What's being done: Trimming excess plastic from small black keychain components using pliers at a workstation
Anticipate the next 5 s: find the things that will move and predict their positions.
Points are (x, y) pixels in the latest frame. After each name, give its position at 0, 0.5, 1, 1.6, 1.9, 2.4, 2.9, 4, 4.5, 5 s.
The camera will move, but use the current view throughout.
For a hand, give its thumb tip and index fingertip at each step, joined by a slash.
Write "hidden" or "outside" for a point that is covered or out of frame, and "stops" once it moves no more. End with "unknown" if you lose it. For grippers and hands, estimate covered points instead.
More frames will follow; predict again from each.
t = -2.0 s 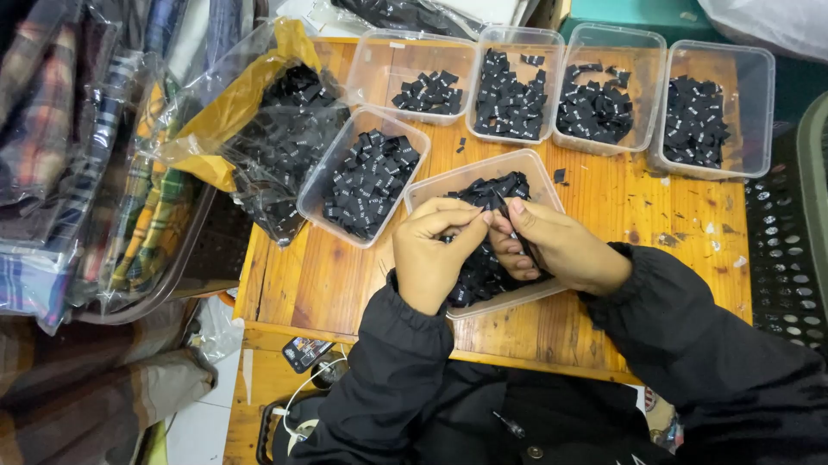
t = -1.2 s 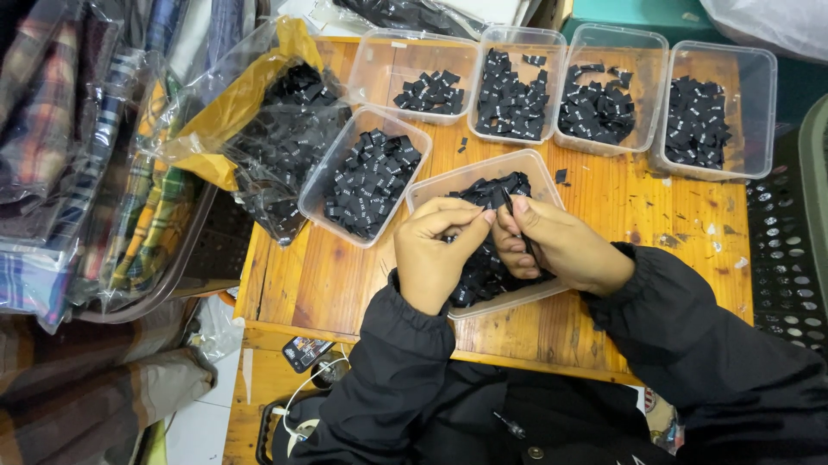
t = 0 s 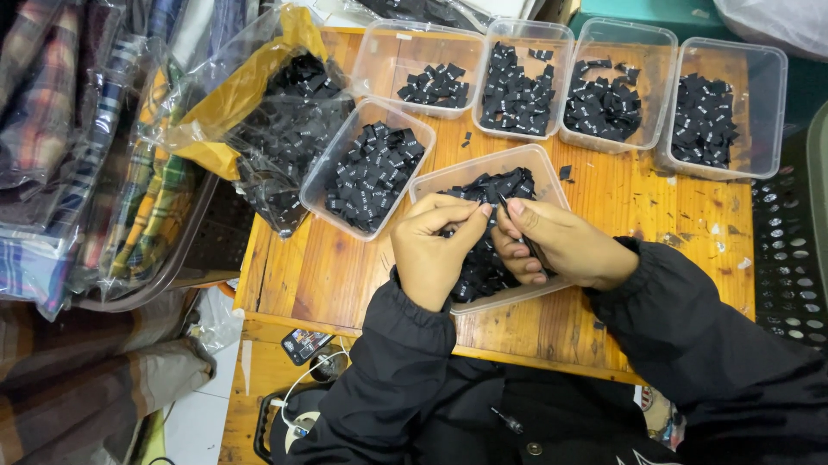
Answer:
black thread snips: (517, 229) (517, 230) (518, 226) (540, 196) (531, 190) (445, 158) (458, 178) (521, 262) (535, 244) (531, 234)
clear plastic tub of black labels: (493, 231) (493, 231) (493, 231) (493, 231) (491, 228) (464, 271) (453, 276) (497, 295) stops
left hand: (488, 209)/(480, 199) (487, 210)/(481, 199) (486, 210)/(480, 201) (486, 219)/(493, 217) (493, 270)/(486, 246) (438, 288)/(440, 294) (438, 270)/(445, 264) (458, 263)/(459, 248) (494, 281)/(487, 257) (469, 271)/(476, 250)
right hand: (511, 197)/(512, 237) (506, 201)/(511, 240) (511, 195)/(513, 232) (507, 206)/(505, 202) (506, 203)/(504, 202) (408, 170)/(428, 170) (438, 190)/(429, 177) (491, 264)/(484, 260) (500, 266)/(498, 263) (497, 249)/(499, 254)

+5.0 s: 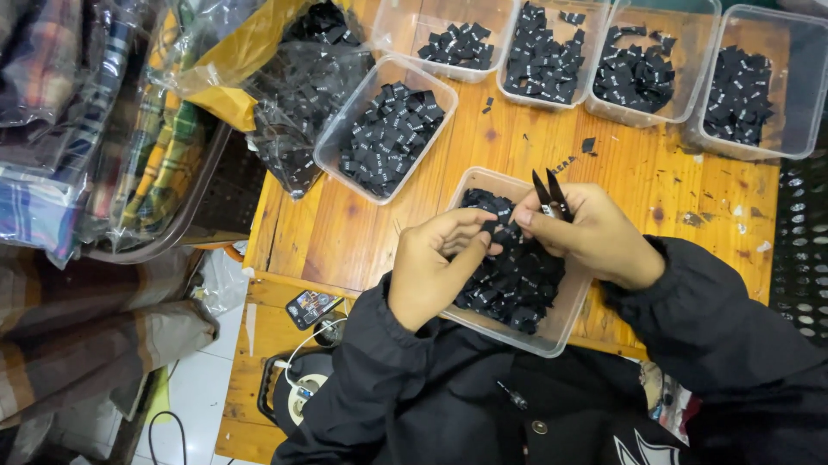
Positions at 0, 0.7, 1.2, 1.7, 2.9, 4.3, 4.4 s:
black thread snips: (554, 203) (548, 205) (535, 233) stops
left hand: (487, 237)/(497, 215) (508, 238)/(505, 226) (499, 226)/(501, 222) stops
right hand: (517, 217)/(518, 223) (514, 217)/(516, 225) (527, 199)/(515, 248) (515, 200)/(526, 255) (511, 198)/(536, 252) stops

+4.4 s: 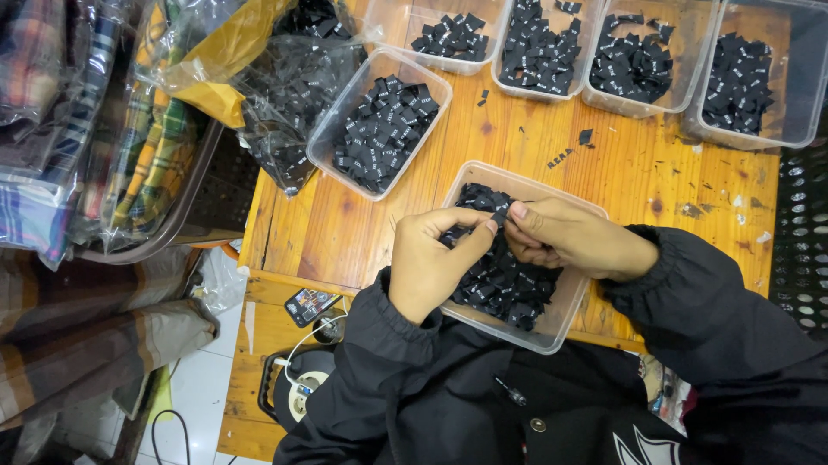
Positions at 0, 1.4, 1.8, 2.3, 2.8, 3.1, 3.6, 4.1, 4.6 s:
black thread snips: (525, 230) (526, 228) (548, 200) (544, 199) (544, 199) (544, 201) (544, 192) (534, 223) (534, 222)
left hand: (492, 225)/(497, 218) (496, 225)/(502, 218) (496, 221)/(501, 217) (478, 211)/(490, 212) (494, 217)/(492, 209) (492, 225)/(488, 216) (490, 220)/(489, 218) (497, 217)/(494, 207) (497, 220)/(497, 213)
right hand: (507, 196)/(536, 245) (511, 196)/(532, 245) (502, 225)/(502, 216) (507, 215)/(504, 214) (504, 214)/(499, 210) (504, 222)/(499, 217) (517, 202)/(511, 214) (525, 194)/(509, 239) (523, 190)/(523, 237)

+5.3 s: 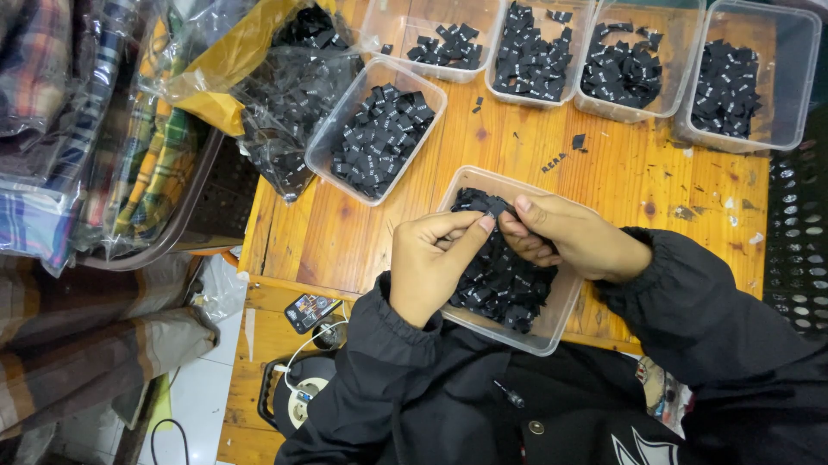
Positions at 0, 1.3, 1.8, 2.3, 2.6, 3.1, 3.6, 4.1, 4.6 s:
black thread snips: (527, 226) (525, 226) (526, 224) (527, 224) (525, 224) (524, 223) (539, 200) (551, 183) (736, 58)
small black label: (495, 213) (495, 214) (499, 217) (499, 217) (497, 217) (496, 218) (495, 220) (506, 194) (663, 56)
left hand: (491, 222)/(491, 218) (491, 223)/(492, 218) (492, 225)/(495, 221) (493, 226)/(496, 221) (494, 226)/(497, 221) (491, 226)/(493, 222) (485, 229)/(489, 221) (454, 234)/(482, 207) (474, 229)/(499, 218)
right hand: (515, 191)/(520, 238) (513, 194)/(524, 237) (516, 194)/(527, 237) (515, 193)/(526, 237) (513, 196)/(526, 239) (514, 196)/(526, 238) (503, 212)/(499, 216) (520, 192)/(512, 189) (679, 52)/(682, 58)

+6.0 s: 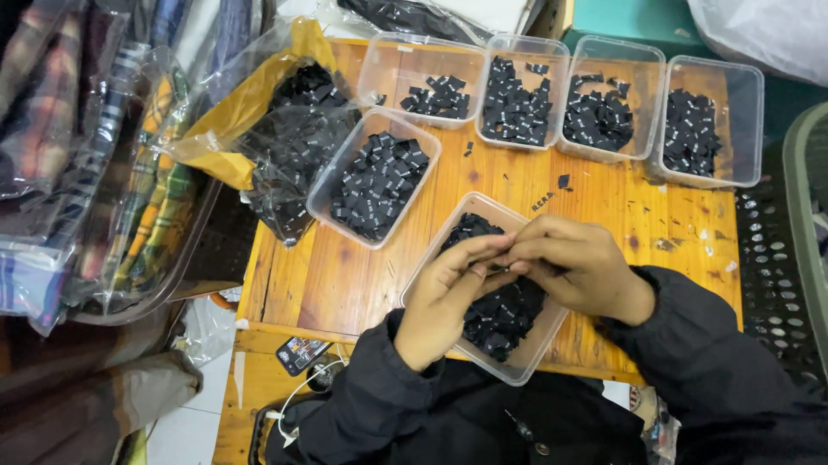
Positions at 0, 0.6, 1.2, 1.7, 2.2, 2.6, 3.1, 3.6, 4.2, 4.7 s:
black thread snips: (543, 265) (531, 233) (522, 240) (515, 276) (519, 275) (518, 275) (518, 276) (519, 276) (518, 274) (531, 242)
left hand: (484, 263)/(506, 236) (483, 268)/(489, 267) (489, 265)/(486, 262) (490, 260)/(486, 257) (485, 262)/(481, 257) (486, 264)/(482, 259) (488, 266)/(484, 263) (488, 266)/(484, 261) (485, 265)/(484, 259) (495, 270)/(495, 264)
right hand: (509, 258)/(503, 261) (501, 241)/(499, 252) (515, 231)/(495, 257) (499, 246)/(497, 290) (497, 243)/(508, 289) (497, 242)/(511, 287) (496, 244)/(513, 289) (497, 242)/(513, 288) (498, 238)/(511, 283) (493, 260)/(490, 253)

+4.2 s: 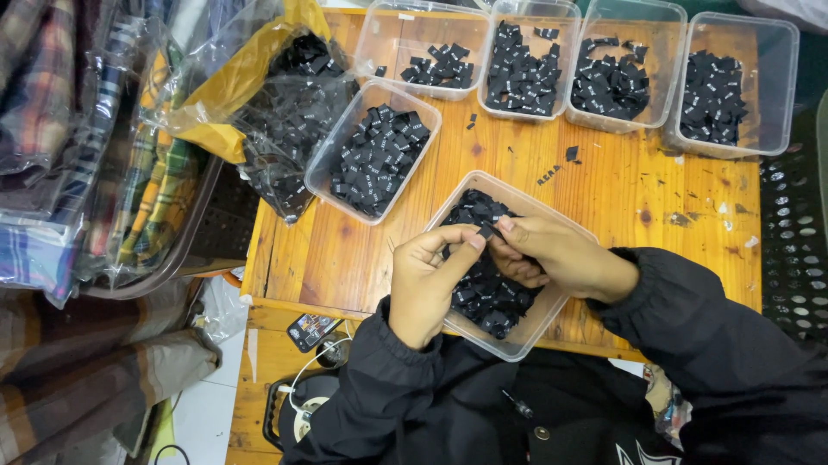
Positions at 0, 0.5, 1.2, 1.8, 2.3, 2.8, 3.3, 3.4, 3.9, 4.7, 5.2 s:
black thread snips: (516, 248) (531, 215) (533, 221) (532, 224) (515, 243) (513, 249) (514, 249) (514, 249) (515, 250) (515, 249) (529, 215)
right hand: (496, 211)/(509, 258) (491, 234)/(488, 227) (489, 247)/(485, 232) (492, 247)/(493, 242) (509, 216)/(483, 242) (502, 223)/(493, 261) (498, 221)/(497, 260) (498, 221)/(499, 260) (496, 222)/(497, 258) (498, 226)/(485, 262) (493, 235)/(489, 229)

